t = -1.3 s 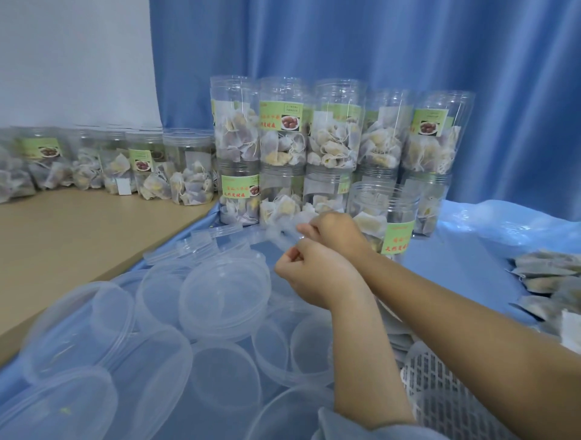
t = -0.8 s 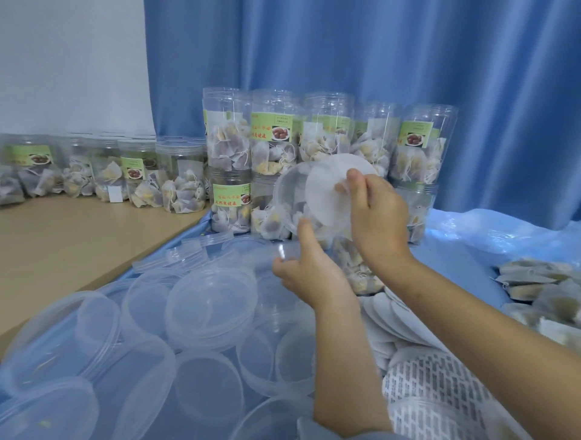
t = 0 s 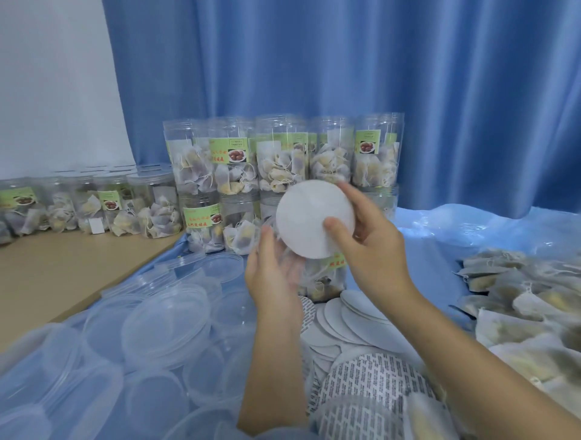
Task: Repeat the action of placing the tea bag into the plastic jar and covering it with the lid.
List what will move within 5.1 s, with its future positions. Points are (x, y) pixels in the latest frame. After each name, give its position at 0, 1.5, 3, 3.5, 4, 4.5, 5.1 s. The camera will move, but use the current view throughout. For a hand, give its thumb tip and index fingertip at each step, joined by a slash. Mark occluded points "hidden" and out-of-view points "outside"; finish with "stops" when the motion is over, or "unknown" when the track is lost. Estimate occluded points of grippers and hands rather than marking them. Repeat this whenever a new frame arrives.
clear plastic jar of tea bags with green label: (324, 272) (323, 253) (324, 252) (320, 249) (332, 238) (334, 214) (149, 225)
clear plastic lid: (314, 219) (324, 210) (367, 234) (372, 231) (353, 198) (341, 170) (149, 159)
round white seal liner with printed side: (315, 219) (325, 206) (369, 234) (373, 230) (355, 195) (342, 166) (148, 156)
left hand: (274, 225)/(279, 228) (304, 255)/(309, 261) (297, 230)/(299, 245) (297, 229)/(298, 242) (278, 229)/(322, 255) (351, 236)/(317, 215) (52, 266)/(5, 217)
right hand: (323, 220)/(330, 183) (300, 243)/(300, 200) (382, 279)/(370, 184) (370, 279)/(370, 184) (360, 269)/(354, 219) (324, 199)/(339, 196) outside/(79, 188)

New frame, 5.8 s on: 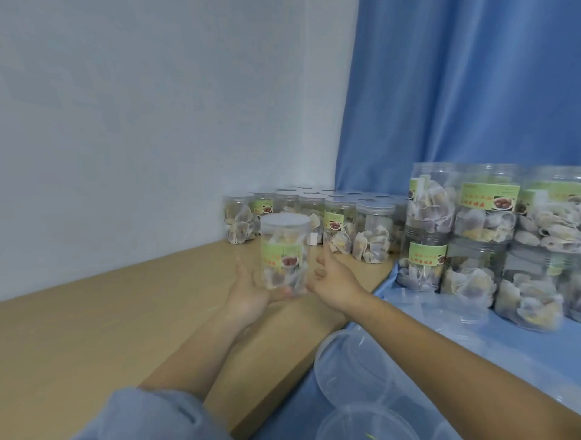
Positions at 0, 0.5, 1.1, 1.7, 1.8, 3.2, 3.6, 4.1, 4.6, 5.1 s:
clear plastic jar of tea bags with green label: (285, 255) (286, 221) stops
clear plastic lid: (285, 221) (285, 198) stops
round white seal liner with printed side: (285, 219) (285, 197) stops
clear plastic jar of tea bags with green label: (554, 210) (554, 210) (572, 204) outside outside outside stops
clear plastic lid: hidden hidden hidden hidden hidden hidden hidden hidden (575, 336) outside
left hand: (291, 291)/(240, 255) (392, 276)/(392, 254) outside/(562, 207) outside/(555, 201) outside outside outside outside outside/(557, 331) outside
right hand: (301, 279)/(320, 237) (407, 278)/(384, 246) outside outside outside outside outside outside outside outside

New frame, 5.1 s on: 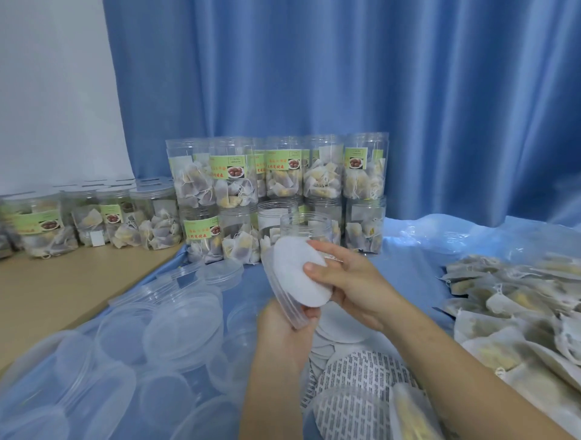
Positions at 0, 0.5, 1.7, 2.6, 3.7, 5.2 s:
clear plastic jar of tea bags with green label: (307, 231) (307, 231) (307, 231) (268, 256) (284, 248) outside
clear plastic lid: (282, 289) (271, 272) (299, 222) (305, 233) (321, 222) outside
round white seal liner with printed side: (302, 271) (267, 272) (291, 220) (301, 231) (321, 219) outside
left hand: (298, 281)/(307, 272) (233, 274)/(246, 273) (261, 271)/(266, 270) (240, 254)/(259, 247) (263, 243)/(290, 241) outside
right hand: (304, 268)/(302, 246) (261, 271)/(270, 281) (280, 238)/(292, 202) (316, 283)/(288, 206) (297, 256)/(305, 179) outside/(6, 233)

